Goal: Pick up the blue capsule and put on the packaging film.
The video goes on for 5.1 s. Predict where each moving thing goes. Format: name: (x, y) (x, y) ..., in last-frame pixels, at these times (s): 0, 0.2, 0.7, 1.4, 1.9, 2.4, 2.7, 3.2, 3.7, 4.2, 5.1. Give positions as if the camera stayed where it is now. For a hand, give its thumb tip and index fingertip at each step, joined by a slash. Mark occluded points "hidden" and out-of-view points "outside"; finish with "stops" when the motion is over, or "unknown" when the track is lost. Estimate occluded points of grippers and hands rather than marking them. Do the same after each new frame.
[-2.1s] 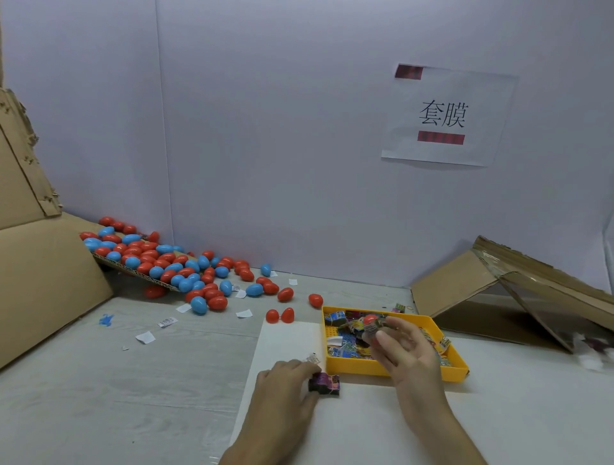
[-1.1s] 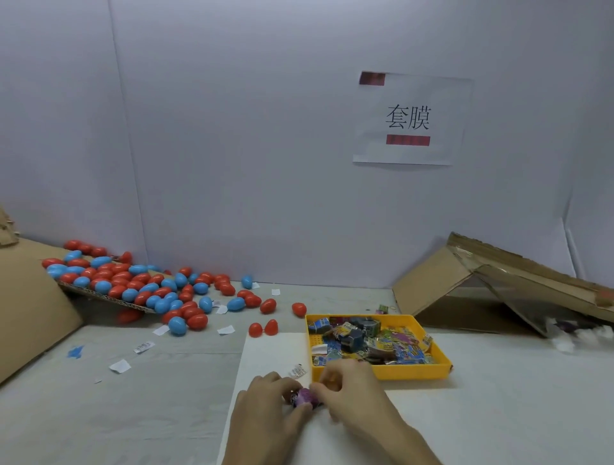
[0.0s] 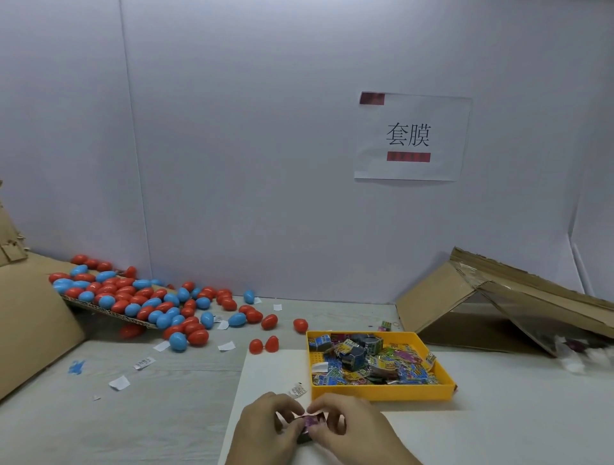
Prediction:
purple packaging film: (310, 421) (307, 426) (303, 426) (301, 424) (278, 405) (295, 389) (307, 396) (337, 370) hidden hidden hidden
left hand: (307, 419)/(309, 414) (296, 425)/(303, 414) (295, 415)/(296, 406) (289, 411)/(289, 407) (265, 396)/(273, 391) (279, 388)/(280, 380) (299, 391)/(294, 382) (290, 388)/(287, 384) (294, 395)/(289, 390) (296, 387)/(291, 383) (301, 393)/(295, 377)
right hand: (301, 424)/(301, 409) (301, 437)/(298, 415) (304, 439)/(301, 417) (304, 437)/(303, 417) (305, 439)/(304, 415) (308, 394)/(305, 396) (311, 392)/(314, 400) (343, 368)/(340, 375) (352, 367)/(352, 340) (297, 417)/(305, 394) (312, 399)/(308, 391)

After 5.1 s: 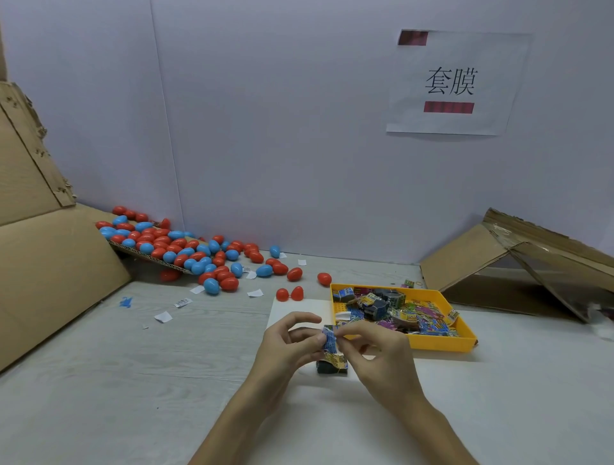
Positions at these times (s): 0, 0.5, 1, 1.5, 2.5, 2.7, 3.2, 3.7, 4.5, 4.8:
blue packaging film: (329, 340) (330, 337) (328, 335) (331, 340) (333, 329) (329, 325) (334, 317) (344, 318) stops
blue capsule: (212, 286) (212, 286) (212, 286) (212, 286) (212, 286) (212, 286) (255, 301) (301, 317) (320, 320) (326, 326)
left hand: (326, 333)/(321, 319) (329, 334)/(322, 318) (325, 335)/(322, 324) (330, 338)/(328, 329) (299, 313)/(299, 304) (244, 300)/(253, 279) (235, 282)/(225, 284) (300, 297)/(316, 292) (322, 315)/(322, 304) (330, 321)/(328, 311)
right hand: (336, 339)/(333, 331) (330, 334)/(330, 338) (330, 338)/(327, 343) (334, 337)/(328, 340) (340, 333)/(328, 327) (336, 335)/(329, 327) (348, 326)/(333, 311) (358, 315)/(342, 311) (350, 316)/(337, 307) (351, 318)/(344, 312)

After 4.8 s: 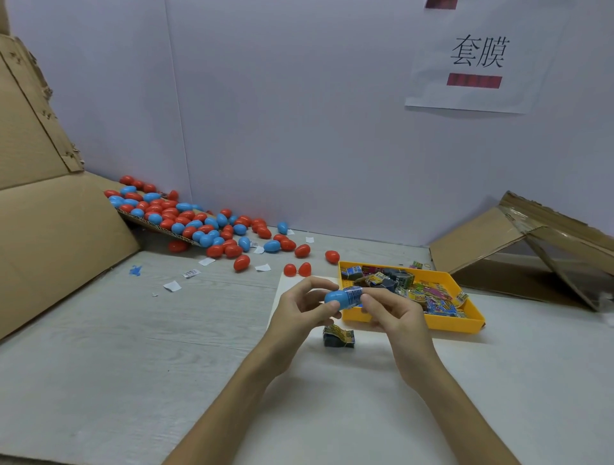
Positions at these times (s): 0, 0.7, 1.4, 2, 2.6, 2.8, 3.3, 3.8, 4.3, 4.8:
blue packaging film: (352, 296) (353, 299) (352, 295) (345, 287) stops
left hand: (340, 296)/(339, 286) (347, 308)/(341, 292) (346, 302)/(345, 289) (342, 298)/(340, 292) (342, 299)/(341, 291) (336, 288)/(342, 290) (338, 293)/(343, 291) (339, 289)/(350, 290) stops
right hand: (361, 294)/(355, 288) (355, 302)/(345, 299) (352, 300)/(362, 293) (346, 309)/(351, 288) (349, 308)/(358, 282) (349, 309)/(356, 283) (350, 309)/(357, 287) (348, 309)/(353, 284) (350, 309)/(355, 284) (349, 308)/(360, 278)

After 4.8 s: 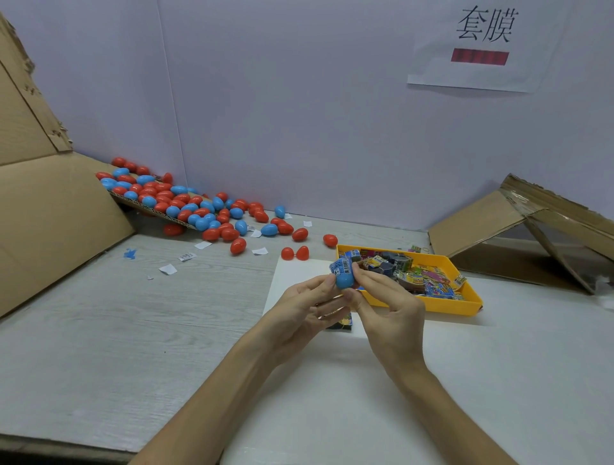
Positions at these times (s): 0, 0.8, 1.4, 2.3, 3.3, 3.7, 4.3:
left hand: (338, 275)/(352, 273) (337, 271)/(346, 264) (340, 275)/(347, 264) (335, 270)/(346, 261) (336, 270)/(351, 269) (333, 265)/(349, 274) (338, 274)/(350, 264)
right hand: (347, 290)/(359, 259) (347, 290)/(352, 260) (349, 289)/(353, 262) (347, 290)/(351, 267) (342, 296)/(348, 271) (339, 290)/(346, 262) (348, 288)/(347, 270)

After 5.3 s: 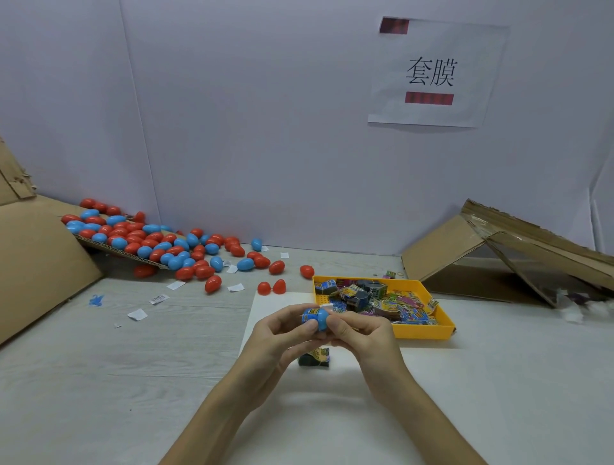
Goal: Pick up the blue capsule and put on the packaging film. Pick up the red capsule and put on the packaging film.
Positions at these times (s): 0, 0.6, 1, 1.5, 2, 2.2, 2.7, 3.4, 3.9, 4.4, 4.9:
blue packaging film: (312, 316) (313, 315) (317, 317) (322, 311) (371, 281) (379, 278) (544, 226) hidden hidden hidden hidden
blue capsule: (316, 318) (316, 316) (319, 319) (323, 312) (372, 284) (380, 281) (544, 227) hidden hidden hidden hidden
left hand: (321, 320)/(324, 305) (319, 320)/(320, 302) (319, 326)/(322, 306) (318, 319)/(314, 292) (313, 357)/(330, 343) (319, 356)/(331, 341) (318, 356)/(322, 328) (315, 356)/(318, 331) (322, 359)/(328, 334) (321, 361)/(329, 334) (325, 362)/(326, 339)
right hand: (330, 317)/(319, 311) (328, 314)/(320, 304) (330, 314)/(319, 309) (334, 308)/(323, 302) (379, 292)/(372, 281) (381, 290)/(371, 286) (382, 270)/(367, 268) (317, 355)/(312, 340) (323, 352)/(307, 343) (328, 354)/(318, 355) (322, 357)/(317, 355)

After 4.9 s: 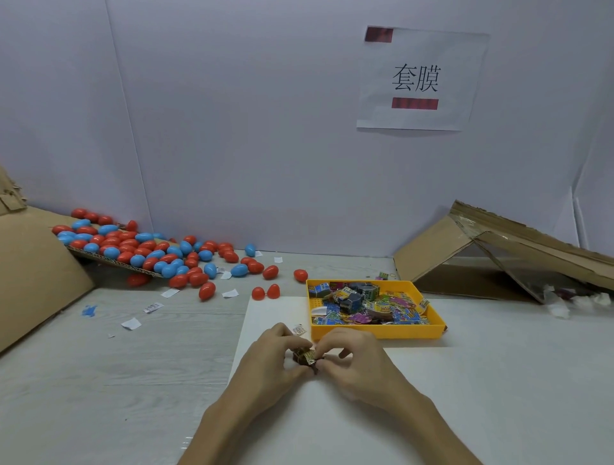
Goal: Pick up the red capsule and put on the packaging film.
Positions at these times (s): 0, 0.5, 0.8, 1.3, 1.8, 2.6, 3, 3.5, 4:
yellow packaging film: (307, 356) (307, 357) (308, 359) (322, 354) (324, 336) (325, 347) (317, 346) (316, 354) (312, 358)
left hand: (319, 365)/(319, 342) (315, 356)/(315, 342) (315, 354)/(314, 339) (315, 356)/(308, 344) (321, 343)/(321, 330) (315, 345)/(319, 329) (311, 338)/(314, 324) (312, 344)/(320, 344) (308, 344)/(315, 350)
right hand: (316, 359)/(311, 358) (316, 356)/(310, 356) (314, 361)/(310, 355) (327, 362)/(330, 361) (331, 332)/(330, 330) (334, 344)/(321, 323) (325, 343)/(321, 336) (316, 355)/(319, 348) (311, 353)/(315, 367)

